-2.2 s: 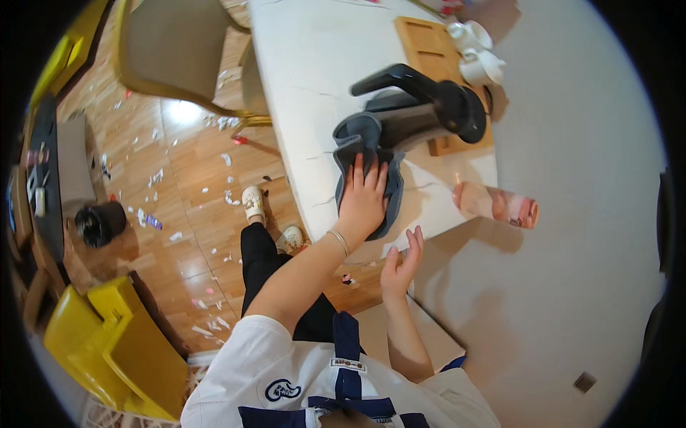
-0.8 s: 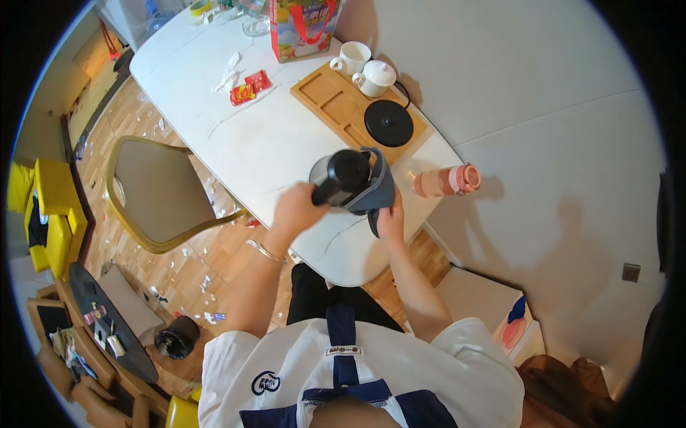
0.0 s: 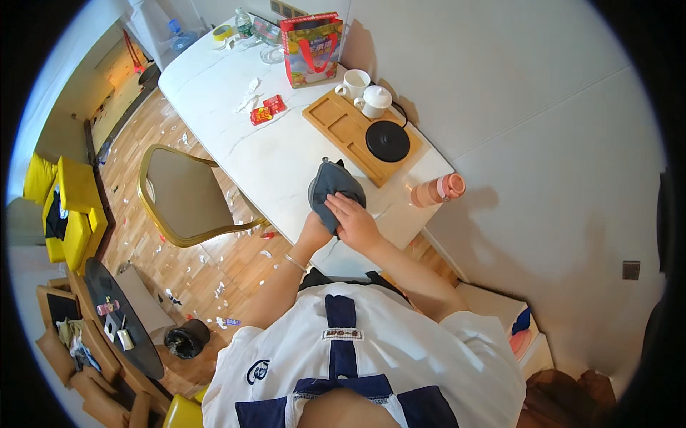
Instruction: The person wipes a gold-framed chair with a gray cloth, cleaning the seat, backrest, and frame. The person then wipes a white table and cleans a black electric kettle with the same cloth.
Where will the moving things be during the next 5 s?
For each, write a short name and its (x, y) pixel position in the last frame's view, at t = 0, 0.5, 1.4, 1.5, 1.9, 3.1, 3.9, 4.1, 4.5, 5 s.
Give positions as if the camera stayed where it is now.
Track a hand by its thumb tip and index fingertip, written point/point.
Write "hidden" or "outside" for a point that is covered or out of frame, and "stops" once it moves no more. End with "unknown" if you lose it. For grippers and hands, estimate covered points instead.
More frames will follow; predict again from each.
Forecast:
gray cloth: (333, 190) (333, 187) (330, 194) (330, 191) (325, 195) (375, 194) (401, 158) (415, 173) (390, 171) (375, 187)
black and steel electric kettle: (319, 193) hidden hidden hidden (338, 175) (397, 196) (383, 207) (369, 194) (348, 175) (350, 165)
left hand: (338, 219)/(341, 205) (338, 216)/(336, 200) (335, 215)/(331, 197) (342, 220)/(337, 199) (338, 221)/(333, 202) (359, 237)/(360, 221) (352, 251)/(354, 232) (329, 242)/(334, 220) (340, 230)/(343, 206) (338, 230)/(340, 205)
right hand: (339, 222)/(325, 203) (327, 204)/(318, 192) (330, 204)/(321, 196) (334, 197)/(325, 188) (316, 202)/(316, 194) (368, 190)/(383, 169) (393, 174)/(390, 155) (399, 190)/(403, 166) (361, 196)/(366, 171) (372, 186)/(390, 158)

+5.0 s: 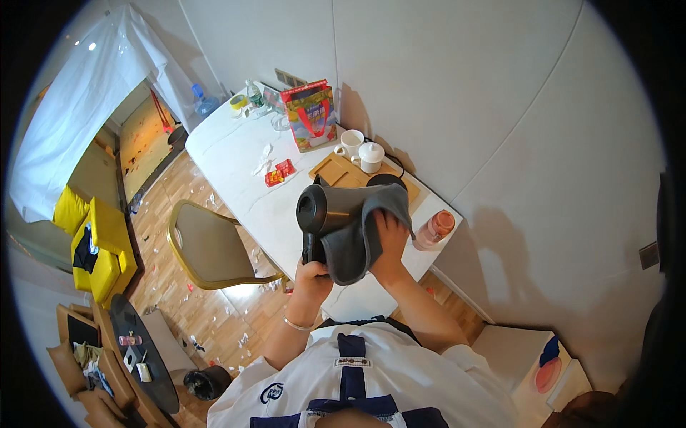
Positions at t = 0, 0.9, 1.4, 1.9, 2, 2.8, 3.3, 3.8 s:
gray cloth: (359, 230) (396, 230) (352, 219) (347, 253) (352, 240) (328, 246) (319, 230) (341, 244)
black and steel electric kettle: (332, 212) (340, 210) (349, 203) (335, 245) (337, 252) (350, 249) (344, 247) (336, 238)
left hand: (326, 267)/(327, 247) (318, 262)/(319, 244) (343, 246)/(341, 232) (362, 279)/(354, 257) (361, 288)/(358, 266) (330, 241)/(335, 245) (321, 224)/(335, 225) (367, 270)/(355, 240)
right hand: (357, 230)/(369, 203) (371, 241)/(381, 226) (333, 248)/(334, 229) (350, 254)/(354, 254) (354, 245)/(356, 243) (357, 277)/(358, 271) (377, 266)/(375, 255) (376, 256)/(372, 240)

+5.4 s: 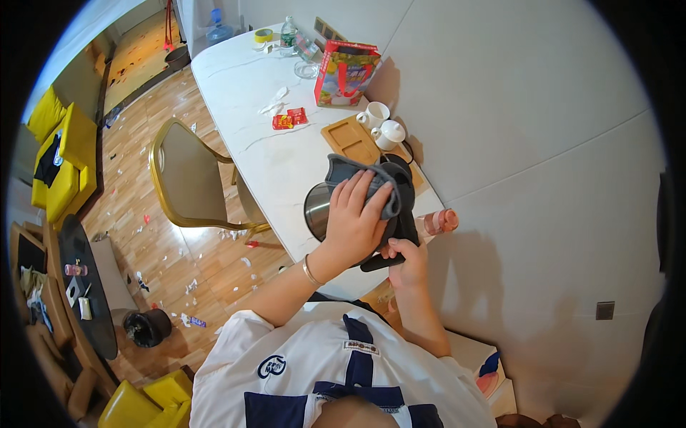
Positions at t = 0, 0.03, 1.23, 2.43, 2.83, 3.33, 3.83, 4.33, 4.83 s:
gray cloth: (364, 184) (364, 183) (360, 223) (352, 248) (368, 207) (369, 191) (383, 196) (399, 222) (360, 200)
black and steel electric kettle: (359, 209) (356, 210) (374, 238) (388, 234) (385, 212) (365, 211) (369, 239) (358, 202) (390, 199)
left hand: (378, 220)/(388, 192) (382, 219)/(391, 191) (364, 251)/(377, 228) (379, 211)/(381, 203) (373, 220)/(359, 188) (381, 247)/(382, 234) (381, 223)/(386, 206) (394, 242)/(393, 234) (362, 212)/(362, 190)
right hand: (393, 240)/(394, 230) (393, 240)/(393, 231) (373, 268)/(380, 259) (374, 262)/(384, 252) (387, 245)/(395, 238) (392, 226)/(387, 226) (395, 227)/(382, 231) (418, 244)/(382, 235) (421, 228)/(402, 231)

